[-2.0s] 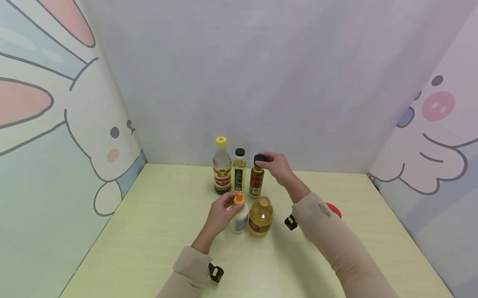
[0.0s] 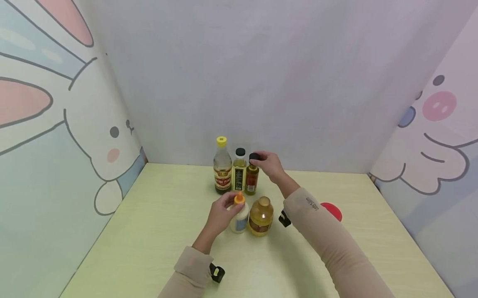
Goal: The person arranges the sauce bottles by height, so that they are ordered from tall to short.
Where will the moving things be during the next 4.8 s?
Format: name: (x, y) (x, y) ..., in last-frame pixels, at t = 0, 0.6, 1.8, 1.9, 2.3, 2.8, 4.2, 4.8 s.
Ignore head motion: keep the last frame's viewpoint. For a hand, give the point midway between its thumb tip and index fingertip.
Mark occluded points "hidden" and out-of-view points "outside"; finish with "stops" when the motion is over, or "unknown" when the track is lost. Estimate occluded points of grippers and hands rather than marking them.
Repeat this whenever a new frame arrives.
right hand: (252, 157) (256, 157) (275, 168) (278, 169) (285, 173) (290, 177) (312, 194) (321, 201)

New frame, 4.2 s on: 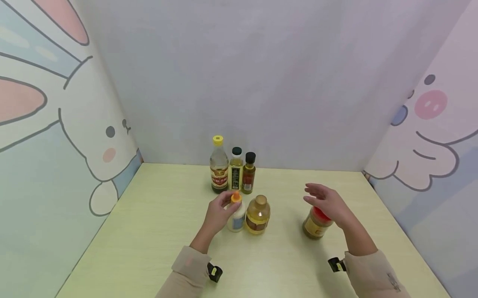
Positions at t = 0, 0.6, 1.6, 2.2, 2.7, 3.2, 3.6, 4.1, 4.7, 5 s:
white squeeze bottle with orange cap: (236, 214) (236, 214) (236, 214) (236, 213) (236, 213) (236, 213) (233, 209) (232, 203) (236, 194) (239, 191)
left hand: (239, 200) (239, 200) (239, 199) (239, 200) (239, 200) (236, 198) (234, 193) (233, 186) (236, 177) (239, 174)
right hand: (307, 192) (316, 199) (327, 209) stops

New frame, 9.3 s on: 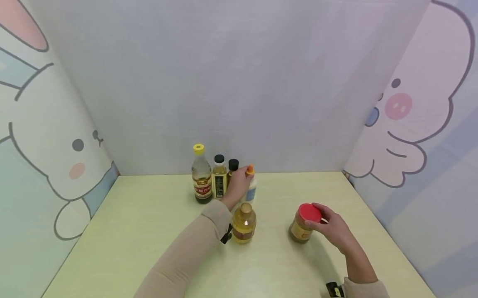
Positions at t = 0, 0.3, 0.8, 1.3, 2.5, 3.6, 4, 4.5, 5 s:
left hand: (253, 172) (252, 170) (251, 170) (251, 171) (248, 180) (249, 200) (249, 203) (249, 210) (250, 212)

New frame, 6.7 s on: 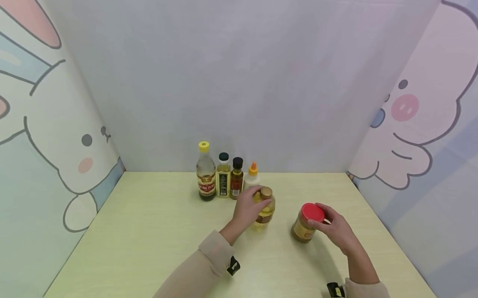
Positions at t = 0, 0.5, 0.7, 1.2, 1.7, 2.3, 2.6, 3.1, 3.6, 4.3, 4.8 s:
round golden bottle with gold cap: (264, 208) (271, 200) (271, 197) (273, 192) (274, 188) (273, 185) stops
peanut butter jar with red lid: (307, 223) (307, 223) (307, 223) (307, 223) (307, 223) (307, 223) (307, 223) (306, 223) (306, 223) (302, 209) (296, 197)
left hand: (269, 195) (276, 187) (277, 185) (277, 180) (278, 175) (278, 173) stops

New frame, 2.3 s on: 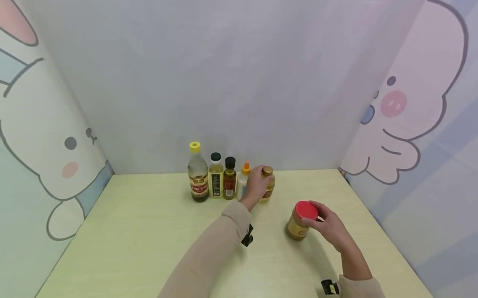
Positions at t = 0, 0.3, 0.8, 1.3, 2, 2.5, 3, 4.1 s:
peanut butter jar with red lid: (300, 222) (300, 222) (300, 222) (300, 221) (296, 207) (290, 196) (283, 188) (281, 185)

